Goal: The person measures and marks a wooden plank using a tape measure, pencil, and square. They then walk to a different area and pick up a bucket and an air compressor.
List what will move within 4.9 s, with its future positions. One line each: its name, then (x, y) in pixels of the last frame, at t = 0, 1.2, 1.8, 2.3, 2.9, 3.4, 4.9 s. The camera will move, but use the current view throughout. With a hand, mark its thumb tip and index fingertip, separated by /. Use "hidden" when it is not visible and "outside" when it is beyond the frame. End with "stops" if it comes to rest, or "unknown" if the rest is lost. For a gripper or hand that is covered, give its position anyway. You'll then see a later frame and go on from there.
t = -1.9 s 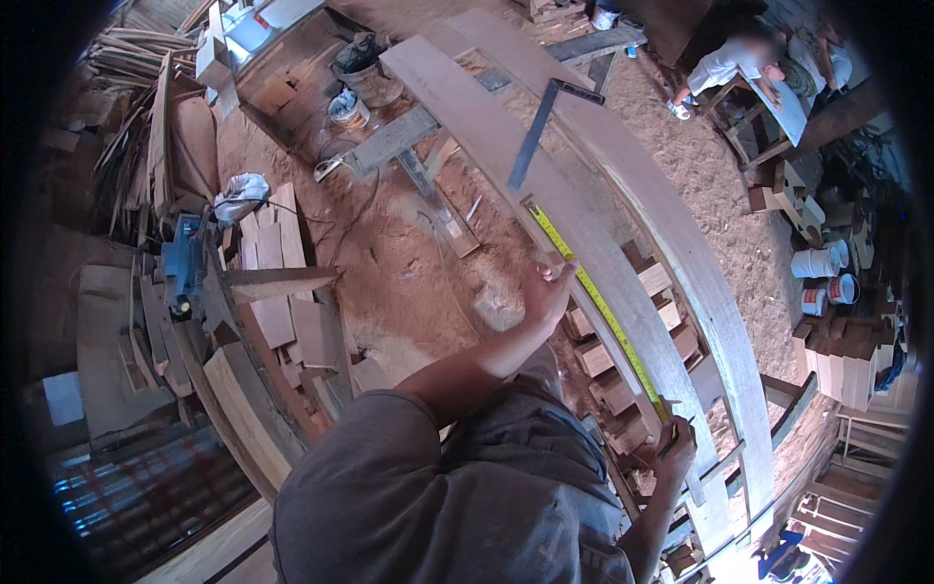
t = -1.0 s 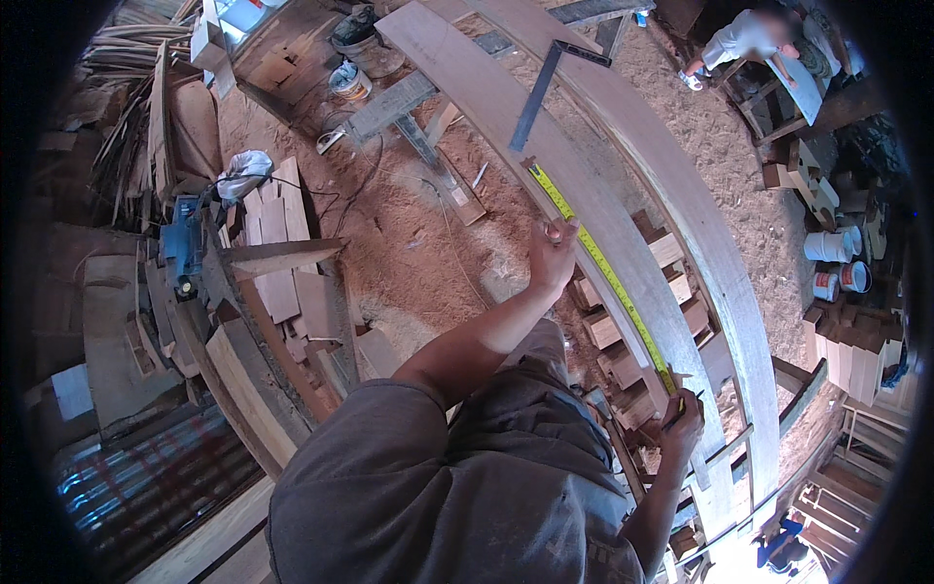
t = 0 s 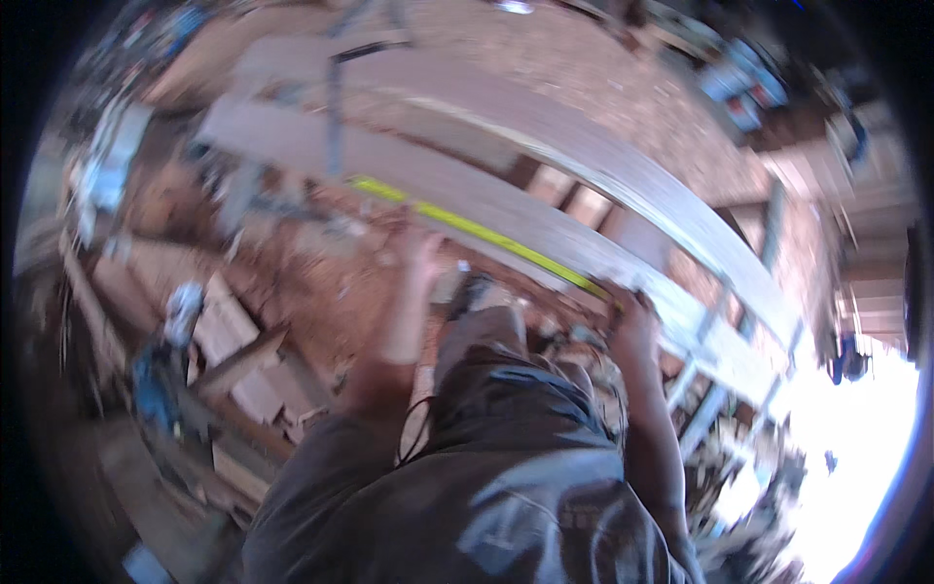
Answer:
yellow tape measure: (606, 292) (716, 366) (717, 367) (691, 366) (689, 367) (690, 368) (724, 375)
dark pencil: hidden (738, 365) (746, 383) (714, 384) (712, 384) (711, 385) (572, 293)
left hand: (413, 211)/(403, 209) (343, 183)/(353, 185) (343, 180)/(351, 184) (337, 177)/(345, 184) (337, 175)/(342, 184) (336, 174)/(342, 184) (410, 198)/(409, 205)
right hand: (615, 303)/(609, 283) (723, 358)/(725, 354) (752, 368)/(751, 351) (694, 364)/(702, 361) (694, 363)/(702, 361) (694, 362)/(703, 362) (523, 282)/(526, 272)

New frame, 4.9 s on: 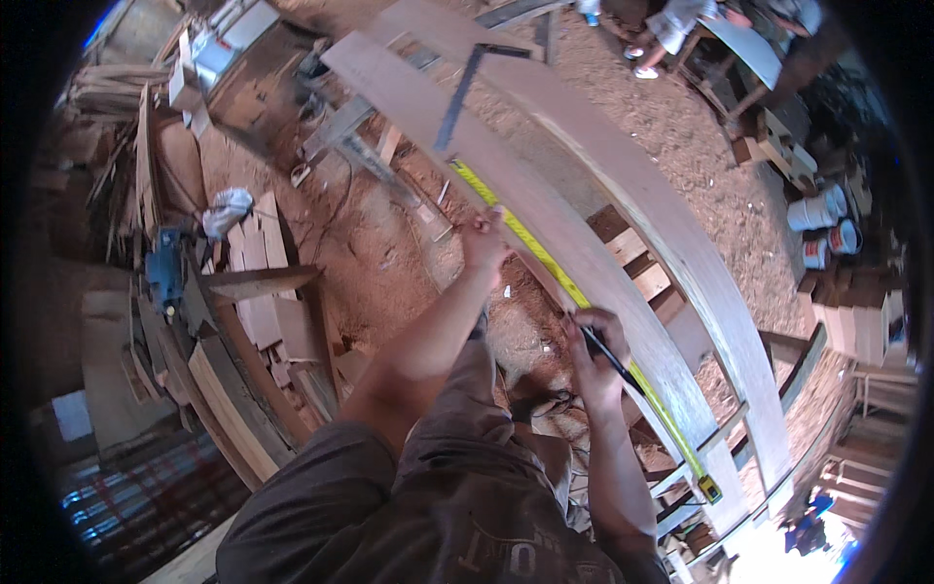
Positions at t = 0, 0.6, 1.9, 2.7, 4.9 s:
yellow tape measure: (708, 489) (620, 417) (502, 207) (502, 218) (701, 473)
dark pencil: (613, 359) (500, 130) (526, 178) (521, 178) hidden
left hand: (499, 207)/(495, 212) (525, 221)/(517, 224) (525, 244)/(514, 237) (528, 255)/(511, 240) (473, 175)/(472, 179)
right hand: (573, 331)/(581, 322) (476, 159)/(483, 153) (491, 184)/(493, 173) (486, 185)/(491, 173) (691, 487)/(709, 471)

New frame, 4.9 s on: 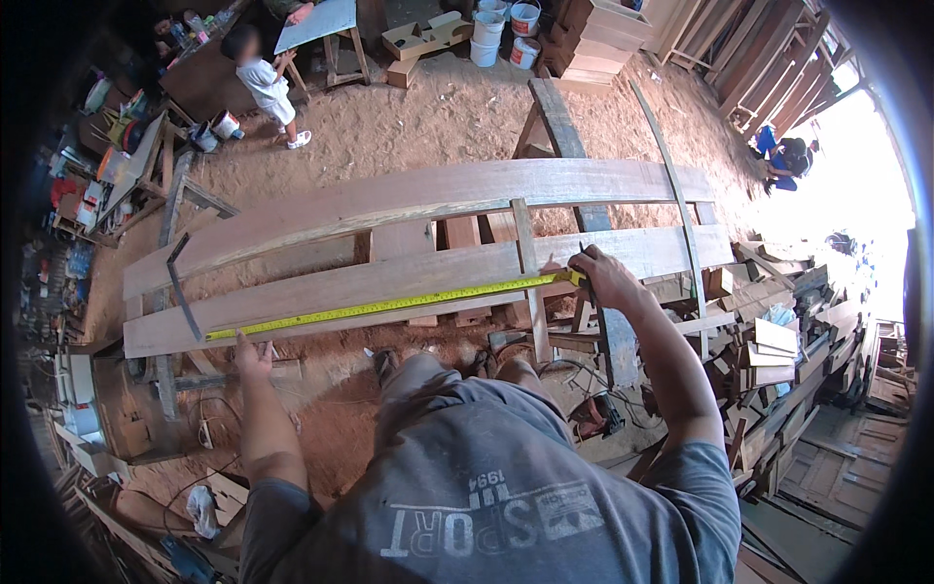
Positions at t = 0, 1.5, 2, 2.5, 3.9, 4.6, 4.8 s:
yellow tape measure: (578, 273) (613, 261) stops
dark pencil: hidden (631, 269) (581, 338) (558, 355) (568, 351) (560, 302) (547, 303)
metal try square with black handle: (180, 289) (179, 276) (190, 239) (469, 300) (514, 240) (515, 237) (513, 229)
left hand: (235, 328)/(244, 329) (201, 323)/(190, 320) (199, 276)/(194, 287) (398, 291)/(395, 280) (493, 310)/(511, 300) stops
right hand: (578, 291)/(572, 265) (618, 252)/(645, 246) (585, 299)/(590, 289) (535, 329)/(542, 317) (561, 321)/(559, 313) (545, 288)/(544, 279) (533, 290)/(533, 284)

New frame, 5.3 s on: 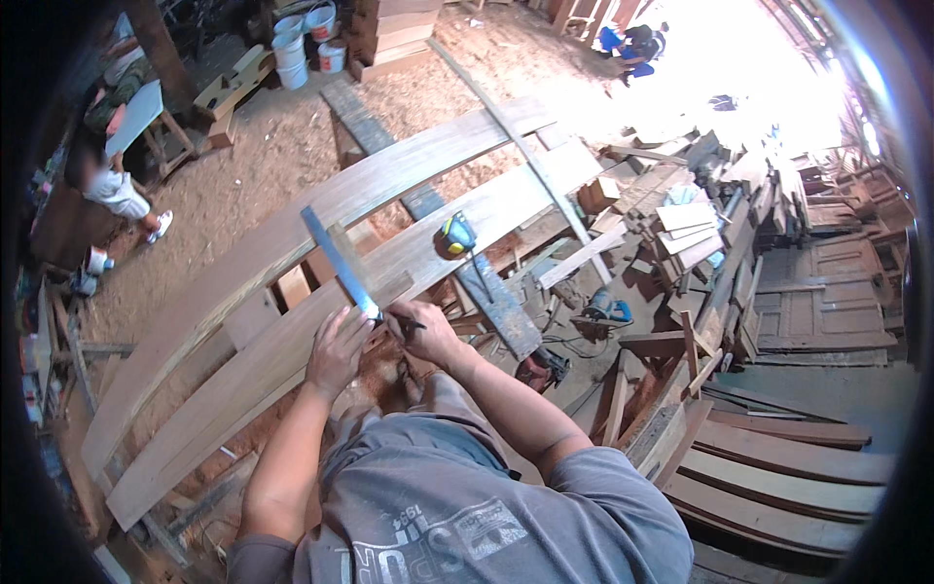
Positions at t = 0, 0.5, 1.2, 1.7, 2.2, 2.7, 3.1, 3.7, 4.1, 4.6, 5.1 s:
dark pencil: (410, 321) (416, 305) (204, 448) (197, 457) (197, 456) (196, 458) (189, 457) (146, 448) (140, 442) (135, 434) (249, 426)
metal try square with black handle: (341, 264) (282, 307) (152, 453) (151, 449) (151, 447) (152, 448) (152, 446) (157, 445) (145, 437) (158, 447) (163, 406)
left hand: (362, 341)/(370, 322) (294, 359)/(280, 342) (189, 476)/(195, 470) (185, 468)/(197, 470) (183, 467)/(195, 469) (184, 467)/(196, 467) (184, 465)/(194, 466) (186, 460)/(198, 463) (184, 461)/(195, 465) (187, 460)/(199, 464) (205, 449)/(205, 449)
right hand: (390, 318)/(390, 311) (392, 302)/(385, 290) (201, 455)/(188, 454) (207, 462)/(184, 466) (207, 462)/(190, 467) (204, 464)/(190, 467) (188, 464)/(180, 460) (159, 470)/(166, 458) (173, 483)/(171, 470) (150, 456)/(155, 448) (246, 442)/(228, 418)

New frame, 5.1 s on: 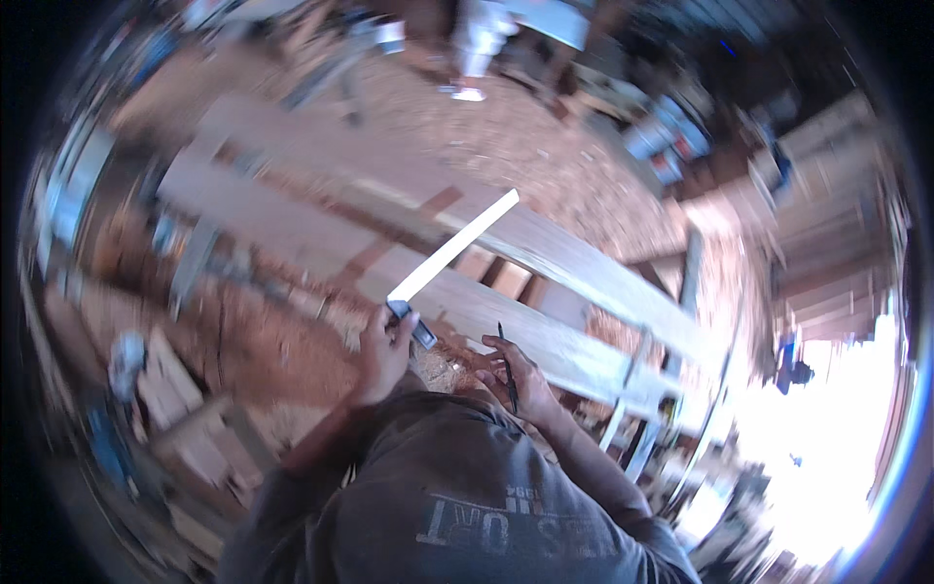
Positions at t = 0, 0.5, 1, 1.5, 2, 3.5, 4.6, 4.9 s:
dark pencil: (508, 368) (579, 432) (633, 423) (618, 425) (603, 426) (579, 418) (583, 418) (574, 415)
metal try square with black handle: (448, 251) (632, 357) (670, 375) (669, 382) stops
long thin wooden strip: hidden (478, 337) (478, 337) (472, 328) (462, 327) (470, 314) (455, 314) (464, 315)
short flat wooden slat: (625, 394) (625, 394) (625, 394) (625, 394) (643, 375) (605, 367) (603, 364) (592, 357)
left hand: (415, 314)/(407, 310) (587, 399)/(582, 381) (528, 362)/(539, 343) (496, 350)/(506, 329) (511, 354)/(515, 333) (524, 352)/(529, 331) stops
right hand: (483, 370)/(489, 338) (580, 417)/(600, 392) (642, 417)/(650, 402) (630, 418)/(645, 408) (611, 415)/(630, 405) (580, 412)/(606, 400) (581, 410)/(602, 397) (572, 410)/(593, 396)

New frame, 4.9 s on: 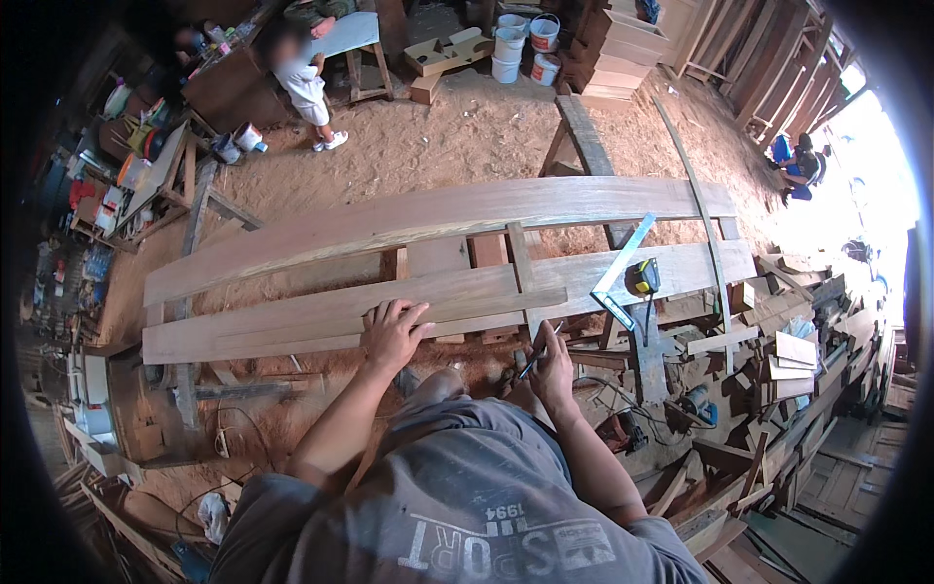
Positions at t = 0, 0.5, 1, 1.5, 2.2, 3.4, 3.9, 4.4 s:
dark pencil: (537, 353) (541, 361) (530, 358) (527, 356) (608, 327) (535, 326) (537, 324) (543, 324)
metal try square with black handle: (620, 261) (620, 261) (620, 261) (620, 261) (618, 261) (487, 336) (485, 314) (489, 321)
long thin wooden strip: (379, 321) (385, 322) (387, 314) (384, 320) (358, 325) (381, 326) (386, 323) (391, 318)
short flat wooden slat: (525, 286) (525, 292) (520, 288) (521, 287) (563, 289) stops
left hand: (432, 328)/(425, 307) (428, 327)/(420, 306) (425, 327)/(419, 304) (425, 327)/(419, 305) (416, 326)/(405, 305) (466, 307)/(467, 298) (478, 320)/(480, 297) (477, 320)/(476, 301)
right hand: (530, 349)/(547, 323) (546, 341)/(556, 326) (526, 338)/(543, 314) (528, 337)/(543, 314) (611, 315)/(613, 294) (527, 322)/(523, 306) (525, 320)/(523, 304) (536, 319)/(536, 292)

